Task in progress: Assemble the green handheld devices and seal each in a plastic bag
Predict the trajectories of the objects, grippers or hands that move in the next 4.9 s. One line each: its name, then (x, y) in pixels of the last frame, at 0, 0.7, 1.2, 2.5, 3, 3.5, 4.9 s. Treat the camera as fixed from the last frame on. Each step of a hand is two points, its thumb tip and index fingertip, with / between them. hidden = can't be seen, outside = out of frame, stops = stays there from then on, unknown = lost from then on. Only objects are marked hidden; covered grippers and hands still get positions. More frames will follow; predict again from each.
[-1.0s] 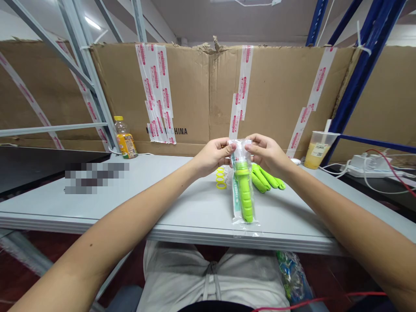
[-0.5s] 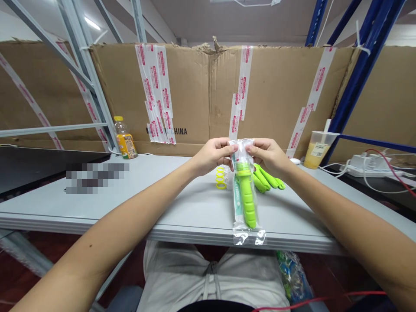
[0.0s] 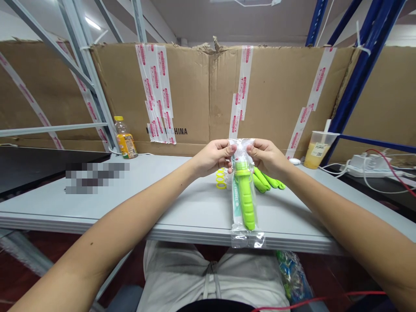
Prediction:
bagged green device: (245, 192) (190, 144) (190, 160) (194, 153) stops
green device handle: (274, 181) (274, 181) (274, 181) (274, 181) (274, 181) (274, 181) (279, 174)
left hand: (240, 146)/(239, 154) (174, 137)/(174, 138) (181, 161)/(173, 157) (195, 157)/(194, 154) (196, 161)/(196, 160) unknown
right hand: (248, 148)/(243, 154) (254, 140)/(255, 144) (251, 147)/(253, 149) (255, 154)/(255, 159) (257, 154)/(257, 159) (261, 153)/(261, 157) (273, 167)/(277, 166)

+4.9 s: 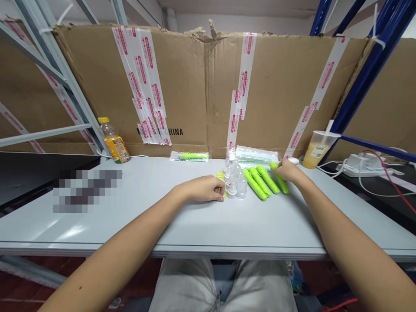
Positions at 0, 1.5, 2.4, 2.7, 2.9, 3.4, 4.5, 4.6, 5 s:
green device handle: (280, 179) (248, 174) (247, 180) (245, 182) (250, 178) (260, 170) (252, 182) (249, 178) (247, 178)
yellow ring: (224, 196) (233, 161) (238, 167) (236, 176) (243, 170) (252, 156) (240, 173) (237, 169) (237, 170)
left hand: (223, 201)/(220, 199) (235, 163)/(229, 167) (238, 166)/(237, 171) (234, 167)/(230, 176) (232, 164)/(223, 178) (227, 158)/(226, 165) (240, 175)/(243, 169) (239, 171)/(239, 165) (238, 172)/(239, 166)
right hand: (273, 170)/(277, 169) (240, 162)/(239, 154) (236, 174)/(235, 161) (238, 182)/(233, 168) (246, 172)/(240, 161) (254, 159)/(252, 154) (244, 170)/(242, 170) (243, 172)/(241, 170) (243, 174)/(244, 175)

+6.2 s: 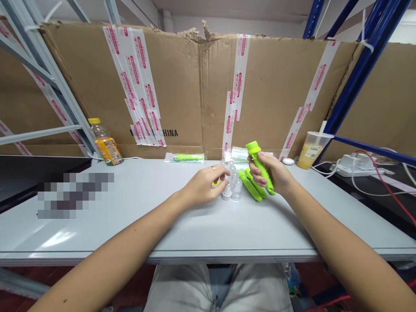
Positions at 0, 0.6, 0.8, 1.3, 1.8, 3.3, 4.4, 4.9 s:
green device handle: (261, 168) (253, 178) (252, 184) (249, 185) (252, 175) (251, 189) (249, 184) (251, 188)
yellow ring: (254, 150) (243, 167) (239, 175) (238, 174) (248, 161) (239, 178) (237, 174) (238, 180)
white translucent nozzle head: (226, 191) (221, 178) (221, 167) (225, 164) (242, 144) (226, 169) (225, 166) (226, 174)
clear plastic cap: (237, 192) (237, 192) (237, 192) (237, 192) (236, 190) (216, 163) (219, 163) (221, 170)
left hand: (227, 182)/(230, 178) (217, 172)/(212, 170) (213, 159)/(207, 159) (227, 169)/(222, 159) (237, 199)/(242, 182) (214, 155)/(205, 157) (221, 160)/(217, 158) (226, 169)/(219, 170)
right hand: (256, 153)/(251, 160) (246, 172)/(244, 177) (244, 179)/(240, 184) (241, 180)/(239, 184) (250, 169)/(245, 170) (241, 183)/(229, 169) (239, 179)/(231, 169) (239, 185)/(229, 176)

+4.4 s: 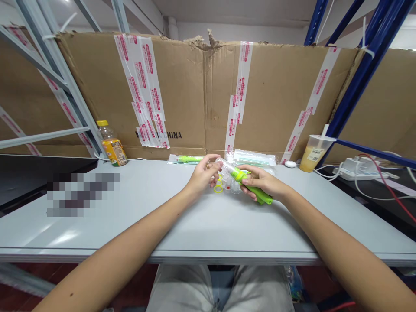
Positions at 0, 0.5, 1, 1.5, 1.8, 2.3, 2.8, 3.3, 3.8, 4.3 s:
green device handle: (252, 186) (253, 190) (253, 190) (254, 188) (256, 189) (250, 188) (249, 188) (246, 195) (241, 189) (244, 185)
yellow ring: (240, 176) (240, 182) (240, 181) (242, 179) (243, 181) (238, 182) (238, 181) (236, 192) (234, 189) (237, 184)
white translucent nozzle head: (228, 168) (229, 176) (228, 176) (229, 174) (230, 176) (226, 178) (226, 176) (225, 191) hidden hidden
clear plastic cap: (223, 166) (224, 172) (225, 174) (225, 172) (225, 174) (224, 176) (222, 176) (223, 190) (222, 191) (226, 185)
left hand: (225, 163)/(220, 160) (229, 171)/(222, 172) (225, 164)/(216, 177) (226, 166)/(220, 176) (230, 178)/(227, 172) (228, 168)/(216, 182) (232, 177)/(227, 177) (235, 191)/(229, 194) (236, 194)/(232, 204) (231, 192)/(231, 185)
right hand: (242, 181)/(234, 171) (241, 187)/(232, 177) (241, 186)/(232, 176) (242, 185)/(233, 176) (245, 185)/(233, 177) (238, 191)/(234, 182) (238, 187)/(238, 190) (234, 206)/(236, 193) (234, 193)/(231, 184) (235, 193)/(238, 186)

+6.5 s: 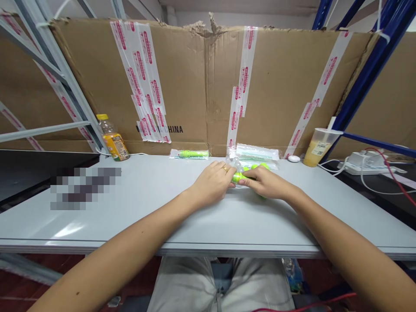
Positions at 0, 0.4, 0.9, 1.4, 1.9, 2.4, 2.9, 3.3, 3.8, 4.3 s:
green device handle: (247, 180) (236, 156) (216, 149) (217, 150) (228, 155) (234, 155) (239, 161) (241, 160) (245, 160) (247, 162)
yellow ring: (239, 178) (222, 157) (206, 152) (207, 152) (217, 156) (225, 156) (228, 160) (231, 159) (236, 158) (240, 160)
white translucent nozzle head: hidden hidden hidden hidden hidden hidden (217, 159) (218, 159) (224, 157) (228, 160)
clear plastic cap: hidden hidden hidden hidden hidden hidden (215, 159) (217, 159) (221, 157) (226, 160)
clear plastic bag with teal insert: (257, 152) (257, 152) (254, 151) (260, 146) (255, 157) (247, 159) (244, 163) stops
left hand: (234, 183)/(232, 177) (218, 165)/(219, 155) (206, 159)/(204, 152) (205, 158)/(205, 150) (213, 162)/(213, 152) (209, 161)/(220, 152) (214, 164)/(222, 156) (217, 163)/(222, 156) (217, 160)/(219, 154) (224, 164)/(223, 157)
right hand: (237, 182)/(251, 189) (261, 149)/(261, 146) (254, 158)/(252, 147) (260, 152)/(256, 141) (255, 163)/(249, 149) (249, 169)/(243, 152) (247, 168)/(244, 155) stops

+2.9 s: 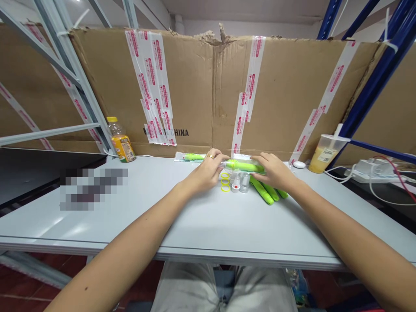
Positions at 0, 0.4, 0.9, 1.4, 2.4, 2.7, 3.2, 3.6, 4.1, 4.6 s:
green device handle: (245, 166) (248, 164) (252, 165) (254, 166) (257, 168) (257, 170) (242, 204) (248, 214) (242, 215) (244, 217)
yellow ring: (234, 164) (237, 163) (243, 162) (247, 164) hidden hidden (238, 184) (245, 193) (240, 193) (241, 194)
white translucent nozzle head: (223, 163) (225, 163) (230, 161) (235, 164) (241, 163) (238, 158) (234, 170) (241, 175) stops
clear plastic cap: (221, 163) (223, 163) (228, 161) (233, 164) (239, 162) (236, 158) (233, 167) (240, 172) stops
clear plastic bag with teal insert: (252, 167) (251, 165) (251, 165) (252, 166) (252, 166) (251, 165) (240, 197) (248, 211) (243, 210) (244, 211)
left hand: (220, 168)/(229, 160) (224, 167)/(228, 159) (224, 164)/(226, 158) (231, 168)/(229, 161) (232, 161)/(233, 162) (236, 159)/(230, 154) (233, 161)/(231, 158) (238, 167)/(229, 157) (236, 165)/(233, 168) (235, 167)/(231, 169)
right hand: (253, 173)/(250, 159) (255, 170)/(252, 158) (255, 170)/(252, 159) (253, 171)/(250, 159) (250, 170)/(249, 159) (246, 166)/(247, 156) (236, 165)/(238, 168) (242, 164)/(243, 169) stops

